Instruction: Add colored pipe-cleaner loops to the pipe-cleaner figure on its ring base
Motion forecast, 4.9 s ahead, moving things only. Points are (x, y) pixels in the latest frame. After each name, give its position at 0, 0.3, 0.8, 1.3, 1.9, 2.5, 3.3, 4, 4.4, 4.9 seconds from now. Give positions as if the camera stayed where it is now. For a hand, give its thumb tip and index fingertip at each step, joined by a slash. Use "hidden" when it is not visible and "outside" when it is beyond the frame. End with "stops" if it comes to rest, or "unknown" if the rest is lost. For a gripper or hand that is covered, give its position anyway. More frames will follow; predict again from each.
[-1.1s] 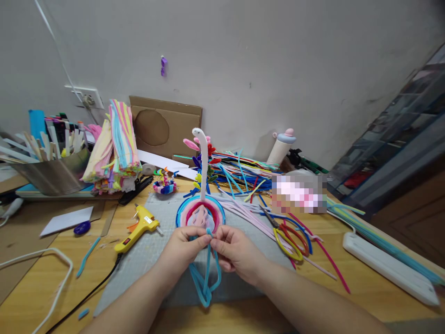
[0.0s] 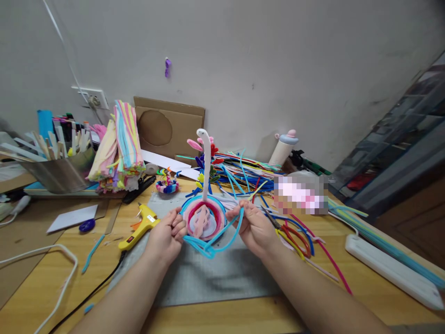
light blue pipe-cleaner bundle: (207, 248) (204, 242) (184, 248) (194, 248) (193, 231) (221, 229) (251, 266) (256, 243) (241, 228) (204, 213)
right hand: (244, 203)/(241, 206) (259, 228)/(256, 234) (217, 257)/(212, 262) (228, 261)/(222, 264) (251, 198)/(251, 207) (287, 174)/(293, 180) (291, 152)/(309, 152) (273, 148)/(285, 155) (277, 154)/(286, 161) (238, 198)/(234, 191)

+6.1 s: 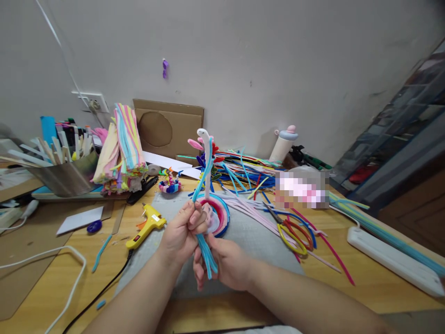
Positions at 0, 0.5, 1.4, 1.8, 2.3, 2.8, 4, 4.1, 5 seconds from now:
light blue pipe-cleaner bundle: (195, 218) (198, 218) (215, 234) (216, 235) (220, 240) (223, 231) (226, 234) stops
left hand: (196, 203)/(198, 207) (200, 210)/(203, 217) (220, 232)/(221, 241) (217, 234)/(219, 241) (220, 239)/(222, 249) (222, 234)/(218, 246) (227, 233)/(227, 248) (228, 235)/(225, 249) (225, 237)/(226, 251)
right hand: (210, 229)/(196, 260) (201, 245)/(198, 273) (228, 235)/(215, 228) (230, 233)/(221, 230) (229, 238)/(221, 237) (226, 235)/(227, 240) (230, 237)/(222, 237) (228, 237)/(227, 243) (229, 240)/(222, 238)

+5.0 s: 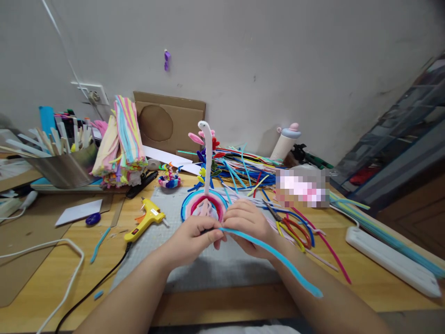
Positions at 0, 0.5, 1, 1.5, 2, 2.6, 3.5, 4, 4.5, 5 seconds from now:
light blue pipe-cleaner bundle: (223, 230) (224, 220) (222, 222) (229, 228) (221, 227) (219, 229) (216, 229) (226, 245) (226, 246) (223, 247)
left hand: (224, 232)/(224, 246) (221, 221)/(225, 226) (227, 224)/(226, 236) (230, 231)/(232, 231) (229, 224)/(222, 223) (224, 218)/(218, 223) (219, 215)/(214, 218) (216, 221)/(222, 223) (221, 224)/(213, 226) (222, 219)/(214, 219)
right hand: (227, 235)/(220, 232) (226, 216)/(227, 222) (219, 221)/(224, 225) (230, 223)/(234, 227) (223, 218)/(222, 219) (227, 222)/(226, 220) (215, 225)/(215, 226) (219, 232)/(223, 236) (219, 228)/(224, 232) (219, 220)/(224, 225)

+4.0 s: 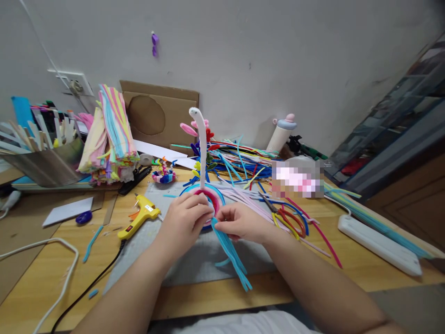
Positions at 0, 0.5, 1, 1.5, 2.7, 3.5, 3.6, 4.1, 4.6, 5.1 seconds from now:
light blue pipe-cleaner bundle: (222, 238) (223, 240) (219, 241) (218, 237) (220, 254) (217, 245) (218, 246) (217, 246) (208, 242) (211, 243)
left hand: (212, 215)/(218, 217) (217, 218)/(209, 220) (218, 213)/(209, 214) (219, 215)/(214, 217) (211, 206)/(214, 209) (207, 206)/(207, 211) (206, 206)/(204, 210) (205, 203)/(209, 207) (209, 203)/(206, 211) (210, 204)/(207, 210)
right hand: (215, 226)/(219, 229) (215, 222)/(220, 225) (215, 214)/(220, 219) (217, 209)/(221, 214) (211, 218)/(209, 224) (212, 218)/(203, 229) (209, 222)/(205, 238) (209, 223)/(207, 237) (209, 219)/(211, 219) (209, 221)/(208, 221)

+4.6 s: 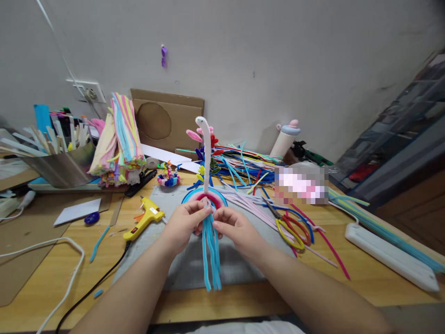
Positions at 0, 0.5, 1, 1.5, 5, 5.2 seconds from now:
light blue pipe-cleaner bundle: (211, 246) (214, 247) (212, 234) (206, 222) (211, 235) (210, 237)
left hand: (212, 207)/(209, 214) (213, 208)/(210, 214) (212, 205)/(210, 208) (198, 198)/(197, 201) (212, 206)/(210, 211) (211, 205)/(209, 209)
right hand: (212, 223)/(215, 223) (212, 224)/(211, 224) (207, 229)/(203, 234) (210, 223)/(206, 231) (212, 216)/(208, 218) unknown

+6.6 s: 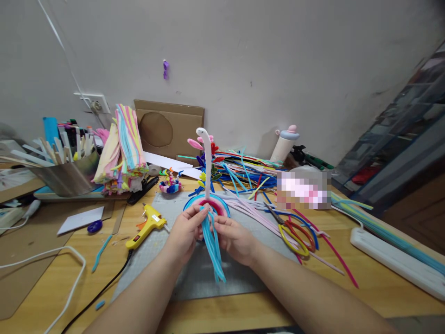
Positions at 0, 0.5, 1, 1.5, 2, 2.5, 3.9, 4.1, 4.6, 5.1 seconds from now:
light blue pipe-cleaner bundle: (211, 241) (212, 233) (214, 232) (215, 230) (215, 232) (218, 235) stops
left hand: (210, 209)/(208, 212) (215, 215)/(215, 215) (214, 216)/(214, 215) (216, 216)/(215, 215) (216, 217)/(216, 218) (220, 222)/(218, 224) (215, 214)/(213, 215) stops

